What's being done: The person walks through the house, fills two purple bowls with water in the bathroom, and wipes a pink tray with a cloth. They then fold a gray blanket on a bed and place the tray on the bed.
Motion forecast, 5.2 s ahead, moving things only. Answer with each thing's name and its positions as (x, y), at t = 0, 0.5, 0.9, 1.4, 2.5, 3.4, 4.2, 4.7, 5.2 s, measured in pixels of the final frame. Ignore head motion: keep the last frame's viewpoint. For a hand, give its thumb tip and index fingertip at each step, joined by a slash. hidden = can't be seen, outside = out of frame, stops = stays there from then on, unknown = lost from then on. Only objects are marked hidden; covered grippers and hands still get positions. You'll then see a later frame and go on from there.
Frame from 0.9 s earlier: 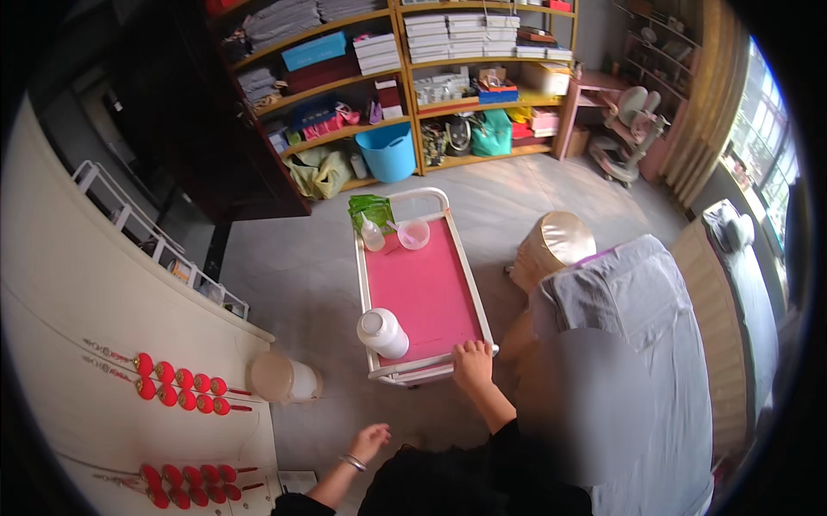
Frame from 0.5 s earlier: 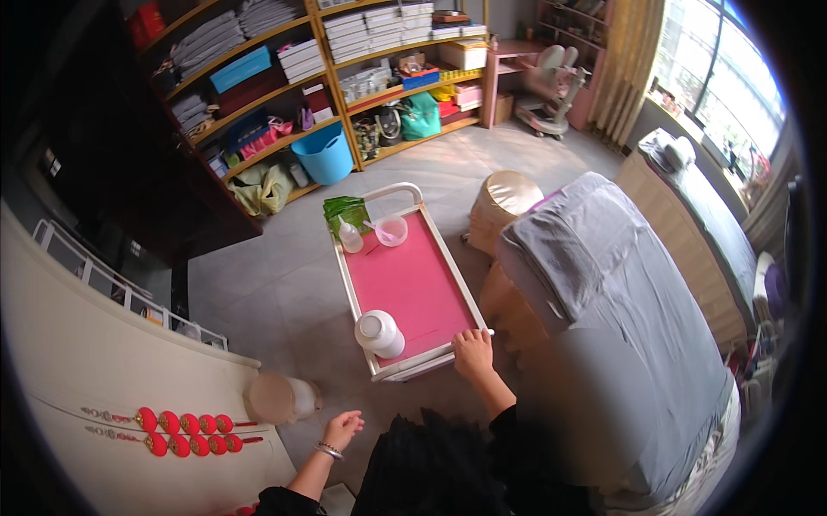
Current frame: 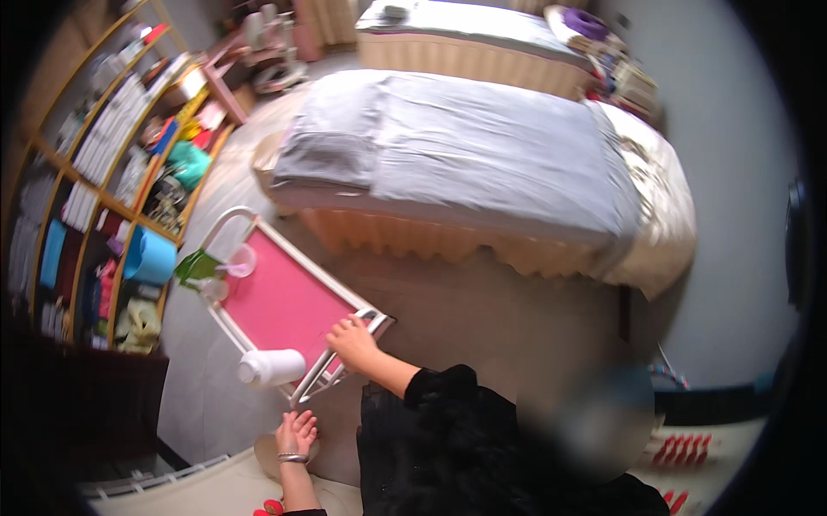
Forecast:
white trolley with pink trays: (284, 307) (342, 325) (412, 334) (493, 345) (547, 341) (592, 338) (624, 328) (643, 337) (659, 317)
left hand: (284, 414)/(297, 412) (321, 431)/(334, 438) (343, 431)/(354, 440) (383, 377)/(386, 389) (473, 344)/(467, 344) (598, 268)/(593, 268) (652, 239)/(647, 241) (673, 248)/(669, 250) (657, 261)/(664, 250)
right hand: (342, 350)/(334, 340) (405, 415)/(401, 406) (431, 456)/(431, 442) (427, 459)/(443, 449) (630, 398)/(631, 395) (616, 434)/(614, 438) (625, 413)/(618, 419) (642, 411)/(638, 415) (640, 409)/(636, 412)

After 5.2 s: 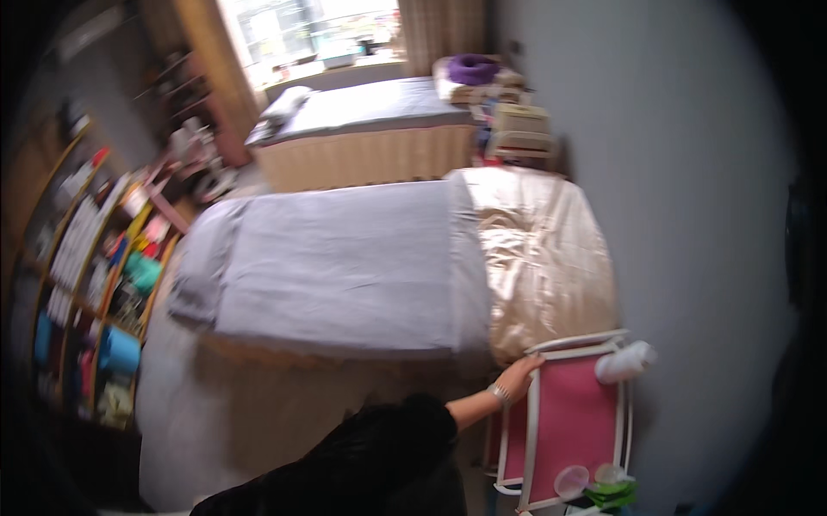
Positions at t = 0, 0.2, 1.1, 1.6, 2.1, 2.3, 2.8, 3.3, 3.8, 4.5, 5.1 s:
left hand: (527, 376)/(538, 359) (380, 449)/(385, 443) outside outside outside (204, 511)/(208, 512) (139, 491)/(142, 494) (87, 468)/(87, 468) unknown
right hand: outside outside (307, 448)/(311, 445) (259, 410)/(259, 411) (161, 404)/(162, 400) (158, 416)/(160, 412) (145, 405)/(147, 405) (112, 462)/(113, 460) (116, 498)/(117, 497) unknown

